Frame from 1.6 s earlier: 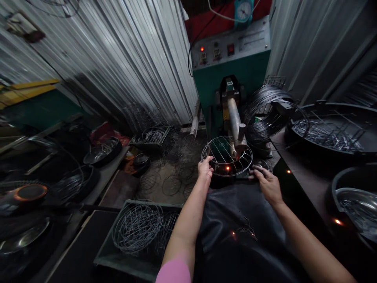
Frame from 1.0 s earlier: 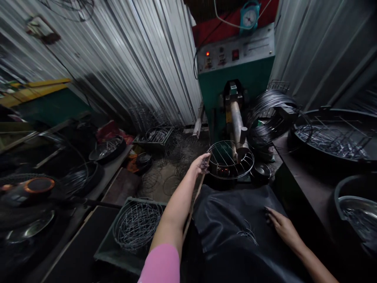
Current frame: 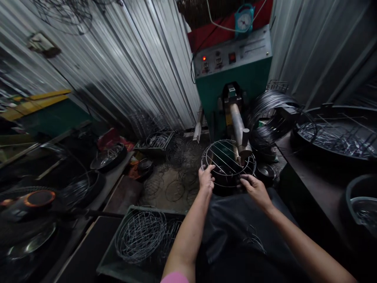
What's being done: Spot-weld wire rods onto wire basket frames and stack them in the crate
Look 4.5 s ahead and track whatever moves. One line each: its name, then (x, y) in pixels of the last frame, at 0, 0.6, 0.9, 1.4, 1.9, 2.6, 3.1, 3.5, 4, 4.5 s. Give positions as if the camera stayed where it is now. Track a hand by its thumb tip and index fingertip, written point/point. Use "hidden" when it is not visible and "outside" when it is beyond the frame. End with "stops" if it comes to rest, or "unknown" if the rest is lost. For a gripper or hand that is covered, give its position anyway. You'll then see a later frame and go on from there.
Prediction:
short wire rod: (240, 178) (243, 171) (243, 170) (243, 171) hidden hidden hidden hidden hidden hidden
short wire rod: hidden hidden hidden hidden hidden hidden (267, 215) (242, 179) (244, 175) (244, 169)
left hand: (214, 165)/(206, 165) (218, 162)/(212, 165) (218, 161)/(213, 164) (218, 161)/(215, 166) (209, 158)/(210, 164) (211, 161)/(210, 168) (213, 164)/(207, 169) (216, 166)/(209, 165) (217, 164)/(210, 166) (217, 161)/(211, 165)
right hand: (240, 178)/(239, 178) (243, 173)/(242, 173) (244, 171)/(242, 172) (244, 172)/(243, 172) (262, 215)/(258, 213) (265, 229)/(262, 227) (267, 214)/(266, 213) (242, 180)/(240, 180) (245, 176)/(243, 177) (244, 171)/(243, 172)

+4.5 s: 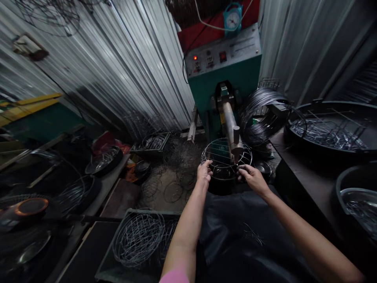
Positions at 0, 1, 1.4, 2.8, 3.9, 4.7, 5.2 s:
short wire rod: hidden hidden (258, 233) (237, 172) (238, 168) hidden hidden
left hand: (212, 160)/(206, 164) (207, 162)/(203, 166) (206, 165)/(202, 170) (213, 162)/(206, 164) (214, 161)/(208, 165) (208, 156)/(206, 162) (209, 158)/(205, 163)
right hand: (238, 168)/(237, 169) (258, 234)/(257, 233) (260, 237)/(259, 237) (238, 176)/(237, 176) (239, 168)/(238, 169) (262, 231)/(255, 229) (239, 173)/(237, 173)

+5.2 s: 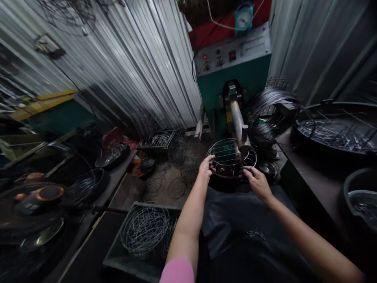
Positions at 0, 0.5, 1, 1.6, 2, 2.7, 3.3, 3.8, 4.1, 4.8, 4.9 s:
short wire rod: hidden hidden hidden hidden hidden hidden hidden (272, 207) (242, 174) (244, 170) (244, 170)
right hand: (245, 170)/(243, 170) (244, 171)/(242, 170) (244, 170)/(243, 170) (245, 167)/(244, 167) (272, 202)/(269, 201) (262, 228)/(261, 229) (274, 235)/(269, 231) (272, 207)/(270, 207) (243, 175)/(241, 175) (245, 171)/(243, 172) (245, 171)/(243, 170)

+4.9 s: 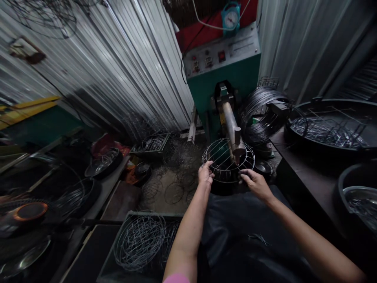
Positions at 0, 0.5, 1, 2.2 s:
left hand: (212, 161)/(207, 166) (213, 158)/(209, 164) (208, 153)/(207, 160) (211, 160)/(205, 165)
right hand: (241, 174)/(238, 174) (241, 171)/(238, 170) (264, 235)/(264, 234) (260, 193)/(258, 193)

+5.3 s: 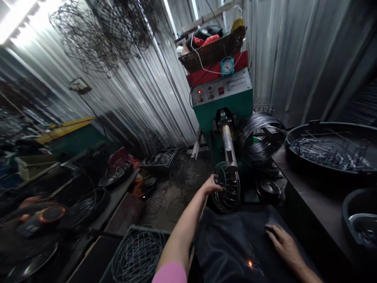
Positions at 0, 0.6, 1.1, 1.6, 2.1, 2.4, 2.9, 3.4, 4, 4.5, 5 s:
right hand: (267, 230)/(264, 228) (243, 191)/(243, 193) (244, 195)/(245, 199) (242, 192)/(243, 195) (241, 198)/(242, 201) (238, 189)/(240, 192) (241, 194)/(244, 199) (239, 190)/(241, 194) (239, 188)/(240, 192) (237, 186)/(240, 191) (242, 198)/(244, 203)

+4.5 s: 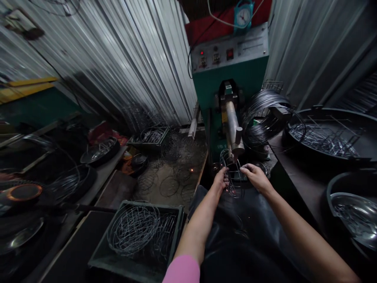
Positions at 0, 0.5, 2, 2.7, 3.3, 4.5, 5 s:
left hand: (228, 168)/(228, 172) (229, 169)/(227, 175) (230, 183)/(229, 171) (233, 184)/(227, 169) (233, 177)/(227, 165) (231, 175)/(225, 165) (231, 173)/(226, 166)
right hand: (239, 168)/(240, 172) (242, 179)/(243, 183) (241, 175)/(241, 176) (244, 184)/(244, 186) (240, 172)/(239, 173) (241, 176)/(240, 176) (241, 175)/(240, 175)

